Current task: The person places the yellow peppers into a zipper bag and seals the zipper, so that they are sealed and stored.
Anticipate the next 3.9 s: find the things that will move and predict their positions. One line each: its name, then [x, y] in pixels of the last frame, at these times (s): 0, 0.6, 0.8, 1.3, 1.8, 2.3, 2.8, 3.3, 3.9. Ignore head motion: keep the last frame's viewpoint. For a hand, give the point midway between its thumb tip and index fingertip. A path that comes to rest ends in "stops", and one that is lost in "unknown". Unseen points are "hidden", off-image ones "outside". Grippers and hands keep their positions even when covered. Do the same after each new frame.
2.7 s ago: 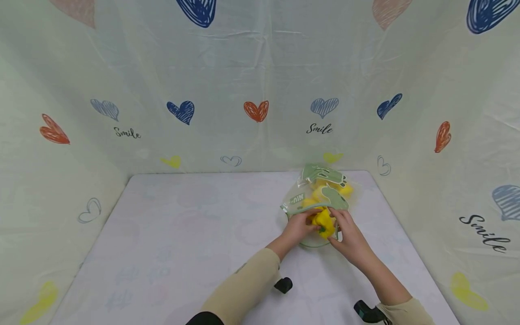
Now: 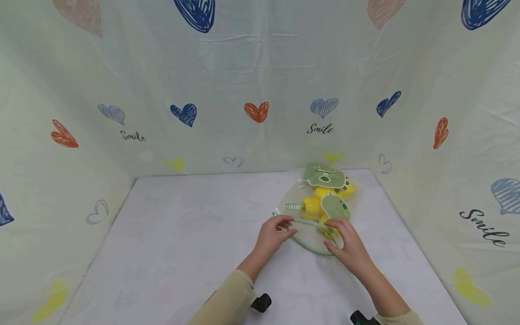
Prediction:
left hand: [293, 227] [271, 221] [270, 220] [270, 218] [269, 216] stops
right hand: [324, 236] [305, 228] [299, 227] [288, 226] [281, 223] [274, 220] stops

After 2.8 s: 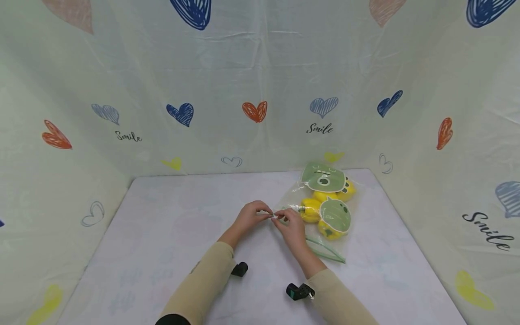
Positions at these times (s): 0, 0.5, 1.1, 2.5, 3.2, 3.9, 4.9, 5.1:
right hand: [271, 219] [272, 219] [275, 221] [292, 234] [304, 240] [316, 248] [332, 256] [336, 257]

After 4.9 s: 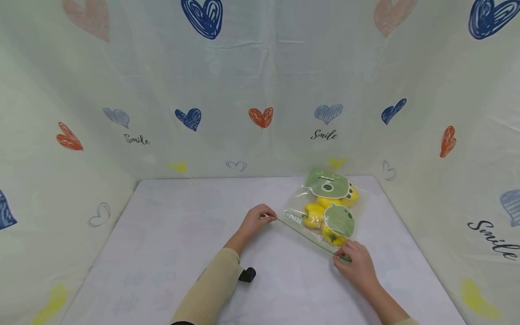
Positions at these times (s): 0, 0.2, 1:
right hand: [335, 261] [339, 262] [351, 265]

